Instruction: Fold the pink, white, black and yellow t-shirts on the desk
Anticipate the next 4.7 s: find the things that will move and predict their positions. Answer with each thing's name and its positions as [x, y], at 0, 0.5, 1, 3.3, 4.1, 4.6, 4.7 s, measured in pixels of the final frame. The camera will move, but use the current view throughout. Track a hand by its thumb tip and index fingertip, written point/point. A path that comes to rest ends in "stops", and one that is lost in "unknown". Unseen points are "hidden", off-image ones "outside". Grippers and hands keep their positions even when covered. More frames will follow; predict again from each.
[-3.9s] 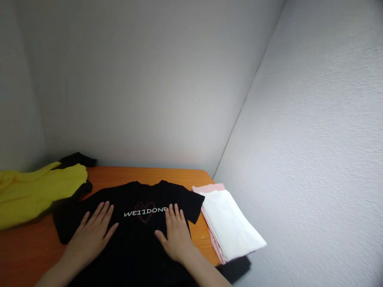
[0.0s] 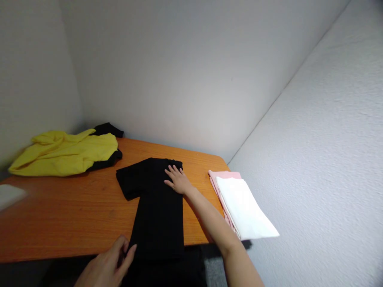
black t-shirt with white lettering: [159, 209] [161, 213] [162, 209] [159, 188] [150, 181] [170, 186] [171, 187]
left hand: [132, 248]/[127, 260] [156, 171]/[156, 170] [158, 175]/[160, 164] [147, 172]/[149, 165] [136, 166]/[132, 172] unknown
right hand: [165, 183]/[165, 171] [181, 255]/[183, 245] [193, 255]/[192, 263] [140, 229]/[144, 199] [145, 186]/[154, 169] [148, 189]/[148, 174] [148, 188]/[148, 175]

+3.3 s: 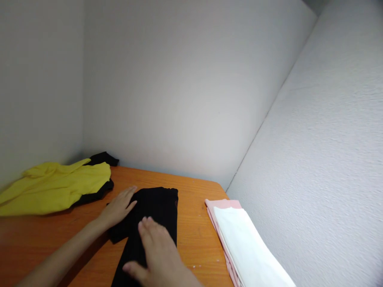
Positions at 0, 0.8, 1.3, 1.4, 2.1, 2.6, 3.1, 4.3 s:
black t-shirt with white lettering: [150, 223] [140, 215] [163, 220] [164, 221] [160, 232] [155, 241] [156, 240] [147, 257]
left hand: [138, 204]/[142, 195] [127, 197]/[122, 204] unknown
right hand: [121, 283]/[130, 239] [135, 222]/[146, 199] [138, 225]/[139, 206] [138, 224]/[139, 207] [117, 273]/[134, 238] outside/[123, 259] outside/[121, 261] [160, 219]/[166, 203]

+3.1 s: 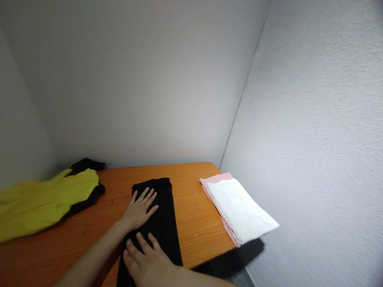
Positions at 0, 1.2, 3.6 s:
black t-shirt with white lettering: [157, 226] [152, 242] [152, 224]
left hand: [156, 208]/[157, 195] [154, 212]/[156, 197] [137, 220]/[131, 225]
right hand: outside/[124, 252] [157, 208]/[161, 193] [169, 215]/[175, 221]

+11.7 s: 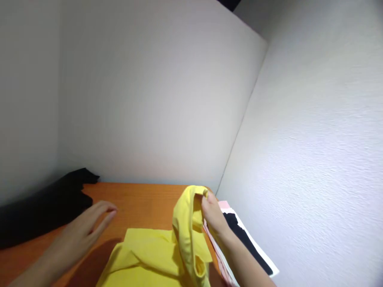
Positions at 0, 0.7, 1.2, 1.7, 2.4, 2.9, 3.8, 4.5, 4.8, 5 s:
yellow t-shirt: [165, 255] [141, 255] [146, 241] [151, 227] [144, 242] [144, 249] [146, 244] [145, 234] stops
left hand: [126, 221]/[124, 225] [115, 218]/[115, 216] unknown
right hand: [196, 190]/[191, 197] [222, 196]/[214, 194] unknown

